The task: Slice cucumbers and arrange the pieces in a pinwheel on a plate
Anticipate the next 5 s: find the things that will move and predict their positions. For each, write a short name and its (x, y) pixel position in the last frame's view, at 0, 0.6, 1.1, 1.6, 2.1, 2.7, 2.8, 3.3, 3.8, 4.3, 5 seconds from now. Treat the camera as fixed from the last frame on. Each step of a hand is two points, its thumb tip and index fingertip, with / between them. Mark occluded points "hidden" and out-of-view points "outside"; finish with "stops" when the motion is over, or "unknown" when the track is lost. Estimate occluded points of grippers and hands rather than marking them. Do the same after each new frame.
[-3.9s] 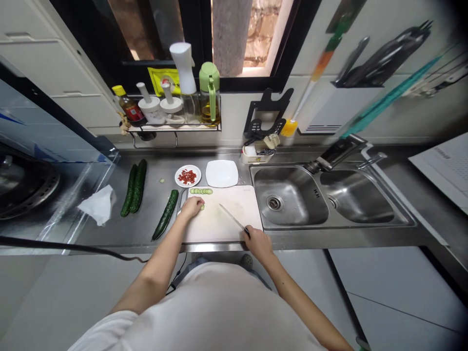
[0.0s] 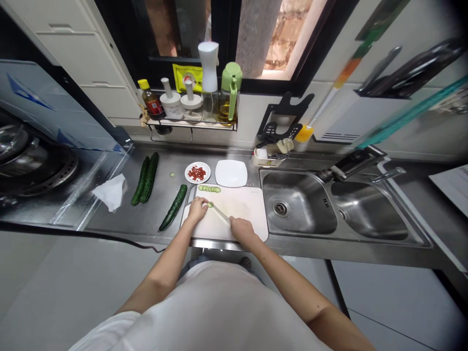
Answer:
kitchen knife: (224, 215) (224, 213) (223, 211) (227, 215) (232, 220) (241, 212) stops
short round cucumber piece: (211, 205) (210, 205) (211, 204) (210, 205) (211, 204) (211, 203) (211, 203) (210, 202) (202, 193) hidden hidden
left hand: (206, 205)/(208, 203) (206, 205)/(208, 202) (206, 205)/(208, 202) (206, 205)/(208, 202) (209, 206)/(210, 202) (210, 205)/(210, 202) (210, 205)/(209, 202) (207, 201)/(207, 198) (199, 194)/(200, 192) (206, 192)/(206, 190) (217, 190)/(219, 187)
right hand: (236, 225)/(232, 223) (236, 218)/(232, 217) (236, 216)/(233, 216) (240, 223)/(235, 221) (242, 229)/(242, 229) (247, 225)/(248, 226) stops

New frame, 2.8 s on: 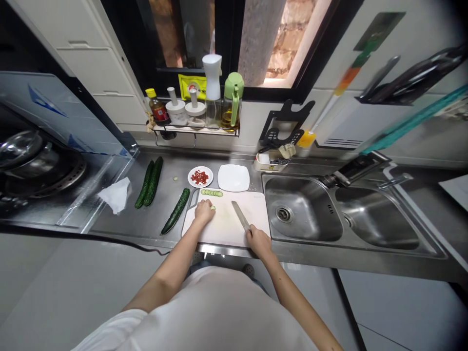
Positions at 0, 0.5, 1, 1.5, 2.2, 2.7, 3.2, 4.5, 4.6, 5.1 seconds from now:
kitchen knife: (242, 217) (242, 217) (242, 217) (243, 218) (243, 218) (242, 218) (241, 218) (229, 226) stops
short round cucumber piece: (213, 208) (212, 206) (204, 198) hidden hidden (204, 199) stops
short round cucumber piece: (221, 194) (221, 194) (221, 194) (221, 194) (221, 194) (220, 200) (218, 210) stops
left hand: (212, 209)/(211, 206) (209, 205)/(209, 202) (201, 198)/(202, 197) (208, 196)/(208, 195) (219, 195)/(221, 192) (219, 200)/(218, 199) (216, 210)/(215, 210) (213, 208)/(211, 208) stops
right hand: (249, 230)/(250, 231) (249, 231)/(250, 231) (249, 230)/(250, 231) (250, 230)/(250, 231) (250, 231)/(250, 231) (250, 231)/(250, 231) (249, 230)/(249, 230) (240, 240)/(237, 238) (240, 240)/(237, 238) (241, 236)/(236, 233)

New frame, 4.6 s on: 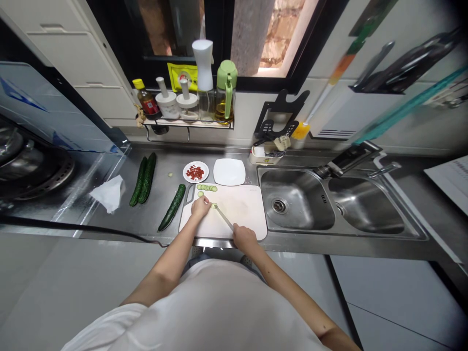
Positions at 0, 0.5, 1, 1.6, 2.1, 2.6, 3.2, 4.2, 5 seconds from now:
kitchen knife: (226, 219) (225, 217) (226, 218) (225, 218) (226, 219) (226, 219) (232, 224) (241, 213) (241, 213)
short round cucumber piece: (215, 205) (215, 205) (215, 205) (214, 205) (215, 205) (215, 205) (215, 205) (200, 197) (199, 197)
left hand: (210, 203)/(208, 203) (210, 203)/(208, 203) (210, 203)/(208, 203) (210, 203)/(207, 203) (210, 203)/(208, 203) (210, 203)/(207, 203) (213, 205)/(212, 203) (204, 197)/(201, 197) (198, 195)/(198, 196)
right hand: (237, 232)/(235, 231) (238, 228)/(234, 226) (239, 230)/(235, 227) (239, 229)/(234, 226) (238, 230)/(234, 227) (239, 231)/(235, 229) (245, 236)/(243, 235) (249, 225)/(250, 226) (249, 226)/(249, 226)

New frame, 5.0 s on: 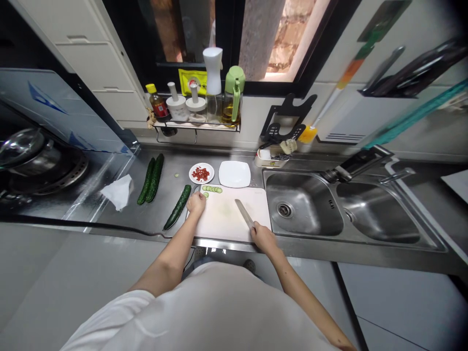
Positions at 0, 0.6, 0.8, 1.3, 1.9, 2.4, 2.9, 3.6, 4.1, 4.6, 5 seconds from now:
kitchen knife: (246, 215) (246, 215) (246, 215) (246, 215) (246, 215) (246, 215) (246, 215) (242, 219) (237, 221) (235, 220) (234, 219)
short round cucumber piece: (219, 190) (219, 190) (219, 190) (220, 190) (220, 193) (225, 204) (221, 205) stops
left hand: (203, 196)/(203, 197) (215, 194)/(215, 192) (219, 192)/(218, 190) (219, 190)/(220, 187) (219, 193)/(220, 192) (222, 205)/(224, 207) (222, 205)/(220, 201) stops
right hand: (254, 228)/(254, 229) (254, 228)/(254, 228) (254, 228)/(254, 229) (254, 229)/(253, 229) (254, 229)/(254, 229) (254, 229)/(253, 229) (254, 229)/(253, 229) (250, 230)/(252, 232) (248, 233)/(248, 233) (245, 232)/(244, 230) (245, 230)/(243, 228)

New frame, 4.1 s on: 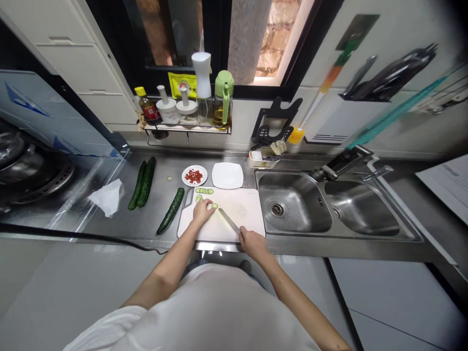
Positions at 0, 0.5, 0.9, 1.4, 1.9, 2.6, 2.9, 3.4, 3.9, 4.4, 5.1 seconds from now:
kitchen knife: (231, 222) (228, 221) (228, 220) (226, 218) (227, 219) (225, 215) (226, 212) (228, 216) (226, 213) (228, 216) (237, 212)
right hand: (242, 233)/(241, 233) (239, 232)/(238, 231) (239, 231)/(237, 229) (237, 227)/(234, 225) (238, 229)/(235, 226) (238, 223)/(233, 221) (239, 220)/(235, 218) (241, 223)/(236, 221) (240, 220)/(234, 218) (243, 225)/(238, 223) (245, 224)/(246, 225)

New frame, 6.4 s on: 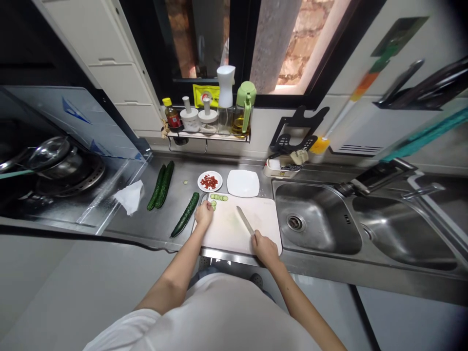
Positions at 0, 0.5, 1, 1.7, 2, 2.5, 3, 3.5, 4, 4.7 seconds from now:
kitchen knife: (246, 222) (246, 222) (246, 223) (246, 223) (245, 226) (243, 232) (243, 230) stops
short round cucumber piece: (225, 198) (225, 198) (225, 199) (230, 214) stops
left hand: (210, 207)/(210, 205) (222, 201)/(222, 197) (225, 199)/(225, 197) (227, 215)/(227, 212) stops

